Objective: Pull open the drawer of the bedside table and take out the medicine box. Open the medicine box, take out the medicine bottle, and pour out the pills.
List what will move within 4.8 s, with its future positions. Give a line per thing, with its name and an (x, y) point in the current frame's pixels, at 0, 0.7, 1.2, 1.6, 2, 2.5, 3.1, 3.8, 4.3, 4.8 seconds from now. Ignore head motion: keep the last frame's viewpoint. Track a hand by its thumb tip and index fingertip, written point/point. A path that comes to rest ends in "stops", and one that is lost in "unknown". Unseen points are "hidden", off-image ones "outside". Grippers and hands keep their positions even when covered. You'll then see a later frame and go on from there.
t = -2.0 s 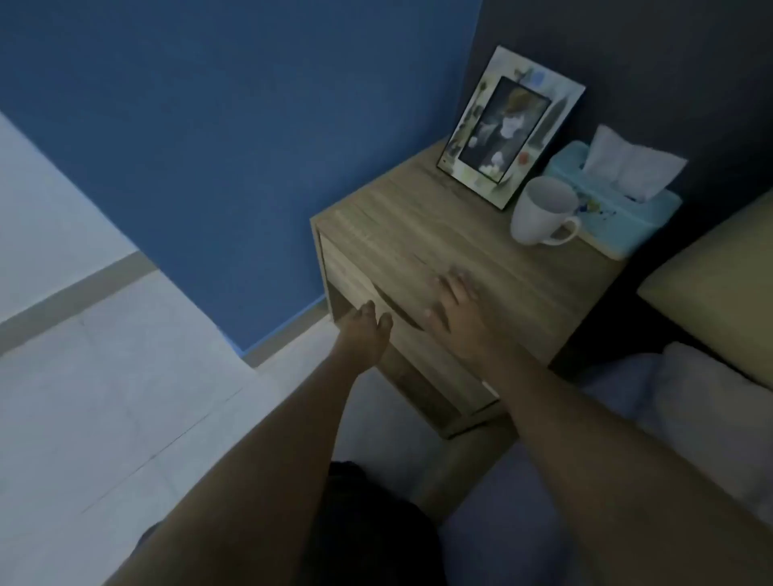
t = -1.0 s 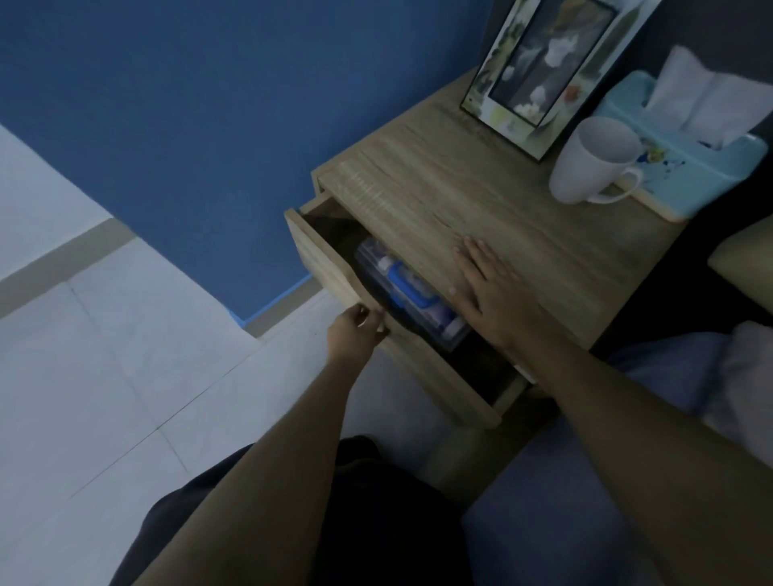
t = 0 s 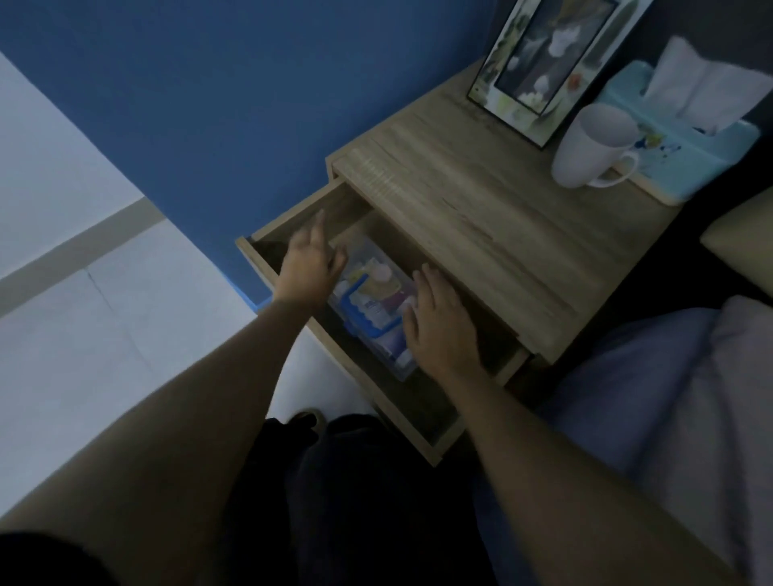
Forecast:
clear medicine box with blue handle: (378, 307) (385, 302) (382, 282) (426, 187) (463, 136) (453, 130) (453, 127) (449, 132) (453, 114) (456, 111)
round pink cap: (382, 272) (382, 272) (376, 241) (411, 147) (465, 128) (453, 127) stops
left hand: (342, 242)/(319, 208) (358, 266)/(346, 261) (350, 236)/(320, 245) (370, 121)/(325, 156) (406, 109)/(382, 137) (395, 106)/(373, 142) (443, 165)/(449, 189) (426, 196)/(426, 198) (375, 156)/(351, 103) (404, 166)/(377, 127)
right hand: (404, 304)/(418, 273) (386, 326)/(443, 303) (387, 308)/(456, 279) (447, 208)/(549, 171) (500, 138)/(557, 112) (489, 135)/(537, 105) (472, 155)/(480, 111) (472, 158)/(480, 111) (487, 128)/(488, 79) (522, 31)/outside

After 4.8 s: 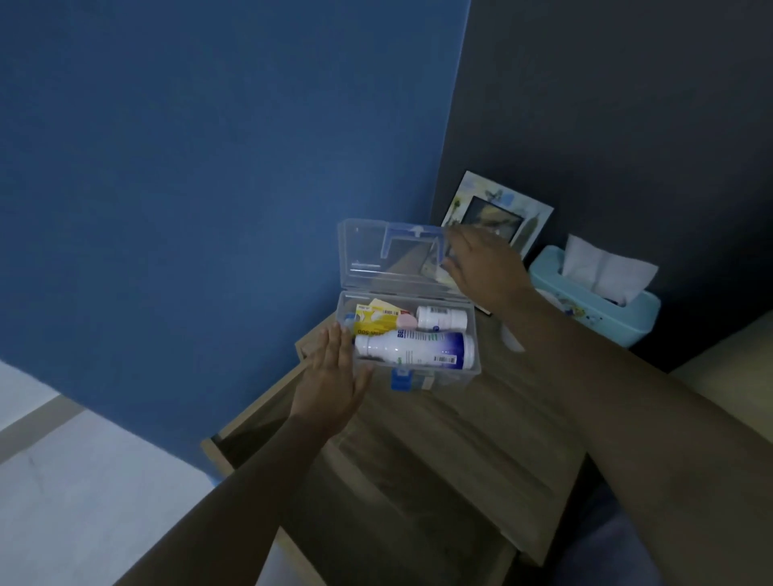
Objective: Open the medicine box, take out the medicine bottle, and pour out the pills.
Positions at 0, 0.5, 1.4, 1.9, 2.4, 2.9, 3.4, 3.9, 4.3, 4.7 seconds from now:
round pink cap: (407, 321) (407, 321) (400, 315) (396, 312) (433, 334) (461, 353) (468, 362) (456, 358) (454, 360) (454, 371)
small clear pill jar: hidden hidden hidden hidden (433, 339) (461, 360) (471, 369) hidden hidden hidden
left hand: (367, 362)/(341, 325) (364, 359)/(340, 324) (362, 355)/(344, 321) (362, 360)/(340, 324) (389, 350)/(387, 323) (444, 370)/(449, 334) (469, 368)/(468, 350) (462, 366)/(453, 357) stops
right hand: (453, 256)/(449, 229) (433, 257)/(441, 215) (402, 323)/(397, 318) (396, 318)/(390, 302) (435, 326)/(427, 321) (459, 385)/(451, 339) (456, 388)/(455, 340) (451, 379)/(449, 349) (452, 378)/(453, 337) (454, 379)/(455, 338)

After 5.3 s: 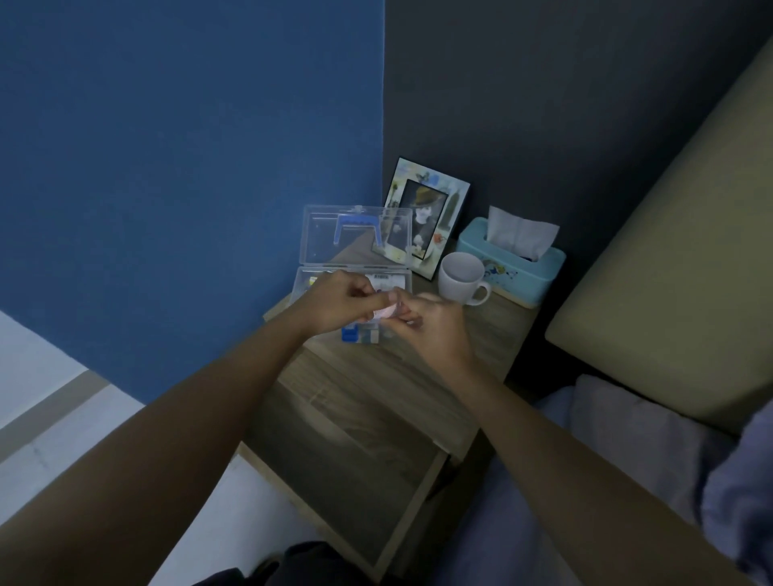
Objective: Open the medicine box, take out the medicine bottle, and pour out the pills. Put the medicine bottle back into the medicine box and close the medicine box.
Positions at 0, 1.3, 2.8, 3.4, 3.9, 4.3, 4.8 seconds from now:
clear medicine box with blue handle: (354, 278) (354, 278) (354, 278) (354, 278) (354, 278) (354, 278) (354, 294)
round pink cap: (385, 309) (415, 376) stops
white mug: (460, 278) (460, 278) (455, 282) (450, 322) (450, 325) (442, 323) (442, 323)
left hand: (395, 294)/(376, 314) (417, 378)/(413, 364) (397, 382)/(393, 351) (397, 383)/(392, 352) (398, 382)/(392, 352) (379, 346)/(372, 313) (301, 295)/(290, 296)
right hand: (387, 320)/(393, 293) (436, 398)/(447, 376) (485, 282)/(472, 282) (483, 330)/(471, 333) (482, 335)/(469, 337) (496, 295)/(494, 301) (408, 237)/(416, 244)

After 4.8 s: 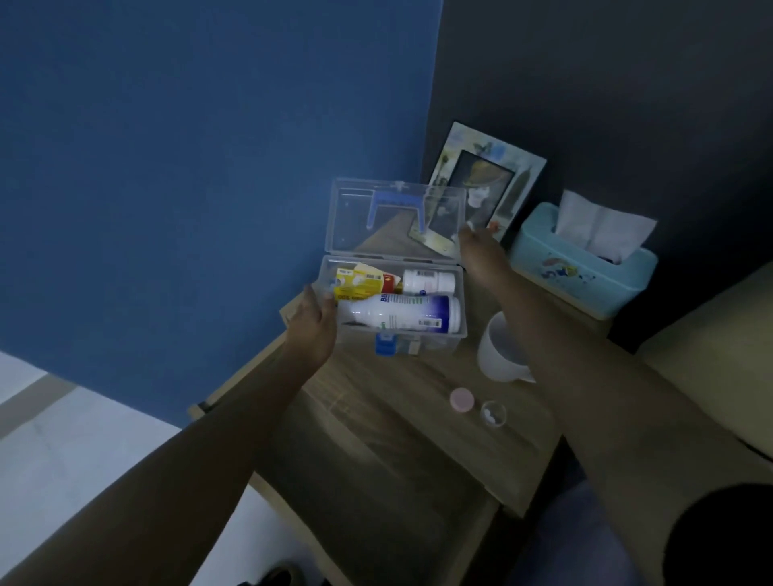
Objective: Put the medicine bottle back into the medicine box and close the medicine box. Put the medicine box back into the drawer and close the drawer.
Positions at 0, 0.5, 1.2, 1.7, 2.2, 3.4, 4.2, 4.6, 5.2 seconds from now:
left hand: (327, 294)/(312, 291) (321, 290)/(326, 291) (324, 275)/(342, 290) (330, 297)/(314, 298) (378, 365)/(387, 350) (380, 330)/(384, 345) (372, 345)/(375, 351) (301, 295)/(303, 309) (313, 275)/(310, 302)
right hand: (462, 225)/(468, 234) (472, 184)/(476, 203) (435, 323)/(441, 280) (430, 322)/(414, 280) (431, 323)/(402, 287) (395, 325)/(403, 290) (396, 327)/(403, 290) (392, 304)/(407, 278) (406, 264)/(454, 248)

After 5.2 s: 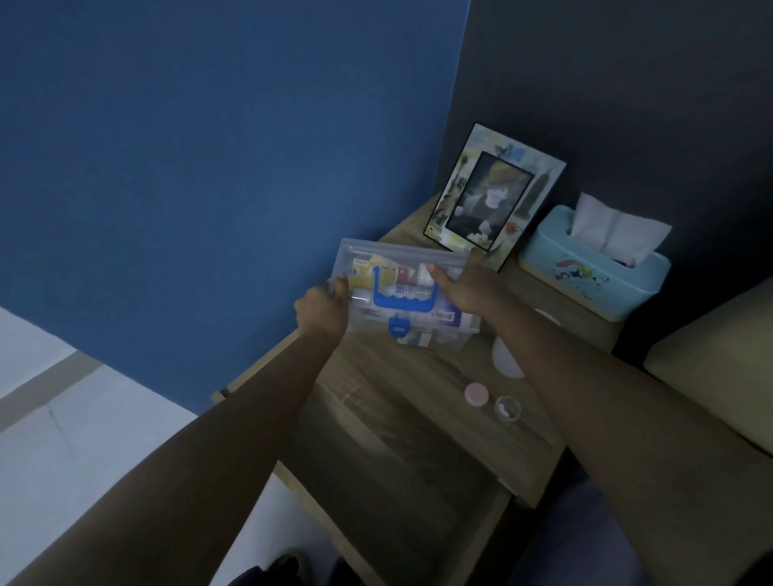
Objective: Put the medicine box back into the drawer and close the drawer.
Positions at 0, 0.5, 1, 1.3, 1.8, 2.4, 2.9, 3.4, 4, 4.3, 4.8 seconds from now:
wooden drawer: (368, 453) (368, 453) (368, 453) (368, 453) (368, 453) (368, 453) (352, 464) (363, 448) (370, 396) stops
clear medicine box with blue handle: (406, 292) (378, 343) (363, 474) (360, 456) (359, 452) (358, 448) (358, 448) (358, 448) hidden hidden hidden
left hand: (337, 269)/(331, 296) (291, 286)/(292, 318) (305, 407)/(297, 417) (316, 407)/(307, 404) unknown
right hand: (427, 261)/(473, 246) (417, 315)/(487, 306) (393, 483)/(463, 455) (381, 485)/(443, 456) unknown

